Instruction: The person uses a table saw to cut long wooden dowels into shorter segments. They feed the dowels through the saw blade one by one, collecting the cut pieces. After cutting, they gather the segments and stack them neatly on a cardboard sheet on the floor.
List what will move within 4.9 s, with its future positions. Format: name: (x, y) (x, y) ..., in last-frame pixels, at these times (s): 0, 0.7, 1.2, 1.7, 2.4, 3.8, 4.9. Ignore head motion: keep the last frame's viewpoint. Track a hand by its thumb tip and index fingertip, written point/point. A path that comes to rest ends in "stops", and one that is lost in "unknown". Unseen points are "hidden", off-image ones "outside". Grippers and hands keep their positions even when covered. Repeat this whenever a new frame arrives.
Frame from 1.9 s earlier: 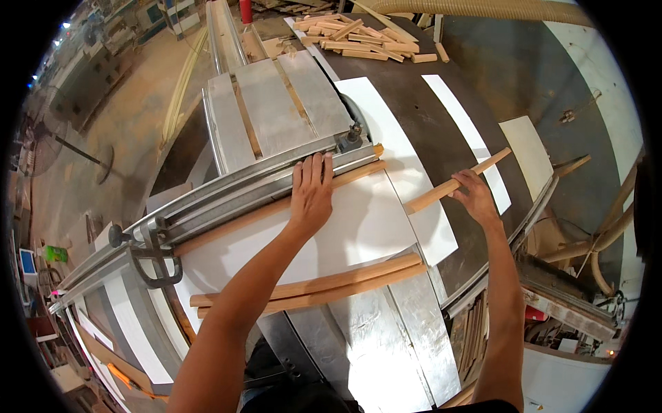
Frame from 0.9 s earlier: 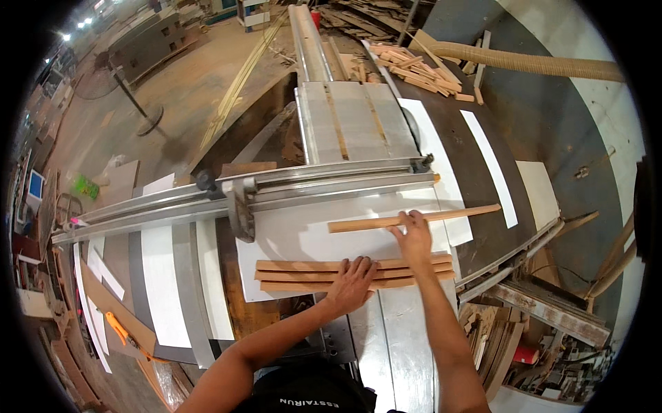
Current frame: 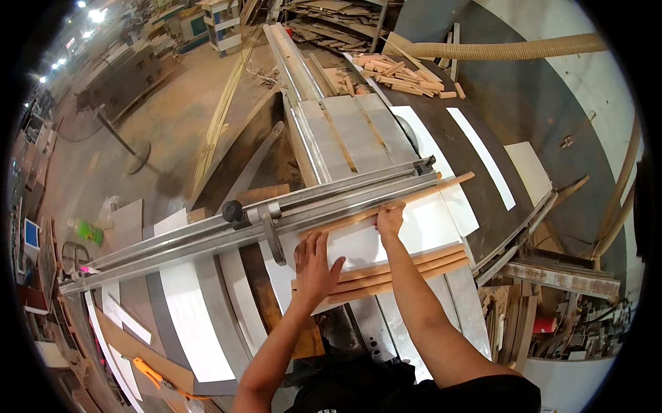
long wooden dowel: (389, 206) (363, 208) (375, 208) (377, 207) (369, 207) (467, 250) (490, 301)
left hand: (340, 259)/(325, 233) (352, 227)/(336, 195) (345, 225)/(334, 197) (354, 220)/(337, 197) (358, 217)/(341, 194) (449, 337)/(460, 310) (501, 409)/(515, 398)
right hand: (380, 206)/(395, 205) (361, 208)/(386, 202) (400, 193)/(415, 196) (399, 195)/(412, 197) (402, 189)/(406, 195) (490, 216)/(486, 217) (490, 230)/(485, 233)

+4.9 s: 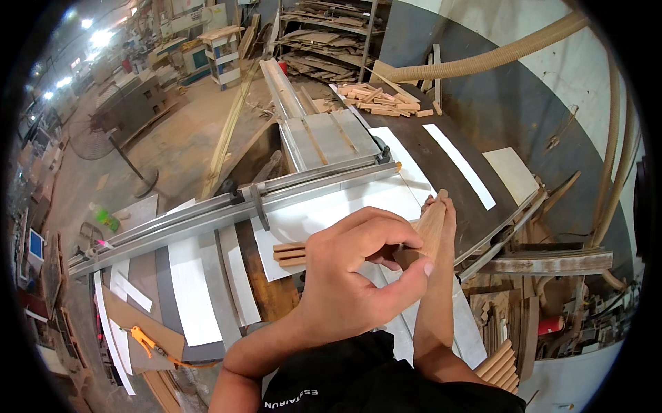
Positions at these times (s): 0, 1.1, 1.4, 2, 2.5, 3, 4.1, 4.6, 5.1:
long wooden dowel: (428, 229) (369, 226) (354, 209) (381, 217) (469, 171) (353, 229) (326, 209) (322, 205) (325, 203)
metal flip stop: (259, 208) (259, 208) (259, 208) (259, 208) (256, 208) (252, 169) stops
left hand: (418, 265)/(420, 241) (278, 250)/(280, 245) (270, 219)/(271, 213) (270, 240)/(267, 234) (268, 227)/(254, 218) (274, 164)/(259, 152) (305, 223)/(299, 214) (300, 214)/(295, 190) (300, 215)/(292, 190)
right hand: (441, 196)/(438, 200) (391, 209)/(400, 214) (371, 216)/(381, 195) (401, 215)/(396, 202) (524, 151)/(519, 154) (385, 210)/(384, 212) (357, 195)/(374, 198) (358, 193)/(374, 194) (358, 189)/(376, 190)

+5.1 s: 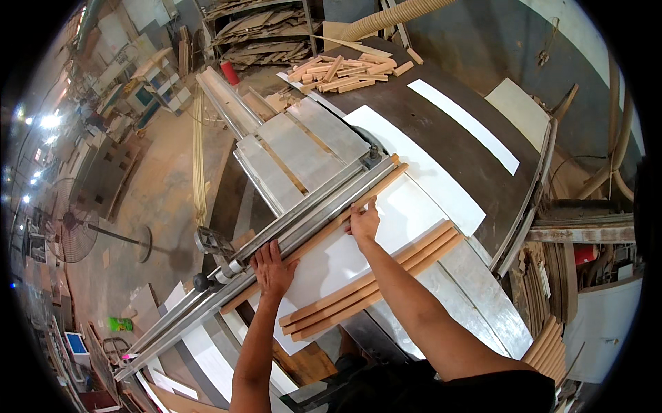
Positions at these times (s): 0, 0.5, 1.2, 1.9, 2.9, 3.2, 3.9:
long wooden dowel: (319, 239) (319, 236) (316, 236) (314, 236) (319, 260) (321, 264) (362, 202)
left hand: (296, 262)/(275, 241) (293, 262)/(273, 241) (292, 260)/(272, 240) (292, 256)/(272, 240) (303, 289)/(298, 272) (309, 293)/(303, 285) (223, 241)/(200, 235)
right hand: (354, 206)/(376, 196) (353, 205)/(373, 196) (351, 204)/(371, 194) (351, 202)/(371, 192) (362, 225)/(371, 220) (356, 233)/(356, 238) (414, 238)/(410, 219)

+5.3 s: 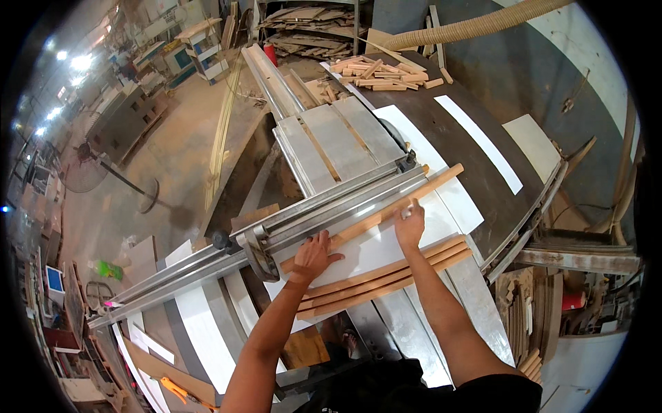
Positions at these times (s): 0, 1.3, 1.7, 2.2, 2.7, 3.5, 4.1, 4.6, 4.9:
long wooden dowel: (372, 220) (359, 212) (362, 211) (364, 209) (363, 208) (364, 206) (352, 212) stops
left hand: (335, 251)/(327, 241) (336, 231)/(313, 210) stops
right hand: (393, 212)/(404, 201) (384, 199)/(400, 193) (389, 193)/(402, 191) (388, 192)/(404, 191) (387, 192)/(403, 191) stops

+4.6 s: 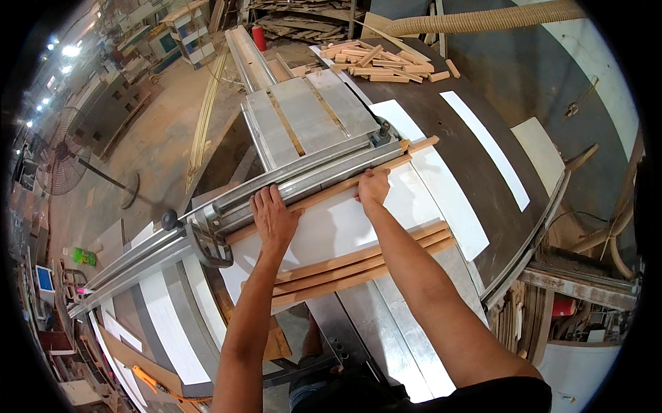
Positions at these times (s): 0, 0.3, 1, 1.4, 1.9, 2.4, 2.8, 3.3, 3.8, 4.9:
long wooden dowel: (321, 196) (319, 198) (356, 267) hidden hidden hidden hidden hidden hidden hidden
bundle of wooden dowel segments: (359, 273) (359, 273) (361, 283) (384, 315) (418, 383) (415, 385) (412, 386) (416, 384) (430, 402) (452, 407)
sliding saw table with metal crosscut fence: (295, 177) (293, 177) (310, 176) stops
left hand: (300, 210)/(277, 188) (300, 212)/(276, 189) (353, 303)/(344, 266) (373, 338)/(372, 312) (398, 403)/(407, 382) (364, 411)/(368, 401) (364, 408)/(364, 389) (377, 411)/(374, 404) outside (461, 401)/(477, 392)
right hand: (367, 170)/(380, 173) (369, 172)/(380, 175) (423, 290)/(430, 280) (389, 380)/(390, 373) outside/(369, 407) outside/(369, 406) outside/(383, 407) outside outside outside

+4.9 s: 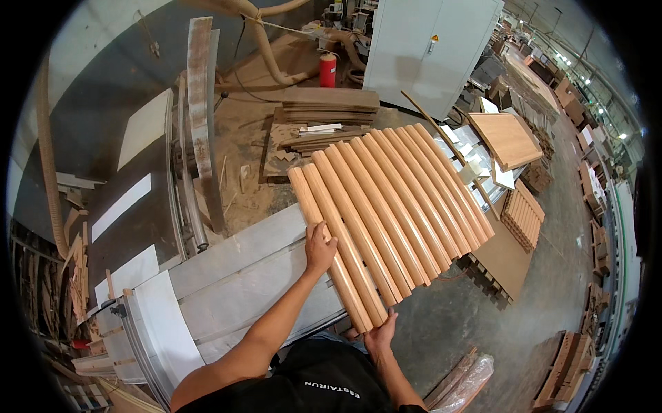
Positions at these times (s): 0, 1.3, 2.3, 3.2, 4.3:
bundle of wooden dowel segments: (343, 246) (341, 236) (361, 267) (360, 285) (363, 307)
left hand: (334, 239)/(325, 221) (346, 242)/(331, 219) (360, 269)/(340, 242) (317, 211)/(324, 207) (304, 223)/(312, 223)
right hand: (399, 311)/(387, 302) (403, 297)/(393, 290) (421, 340)/(410, 333) (431, 351)/(421, 341) (431, 353)/(424, 344)

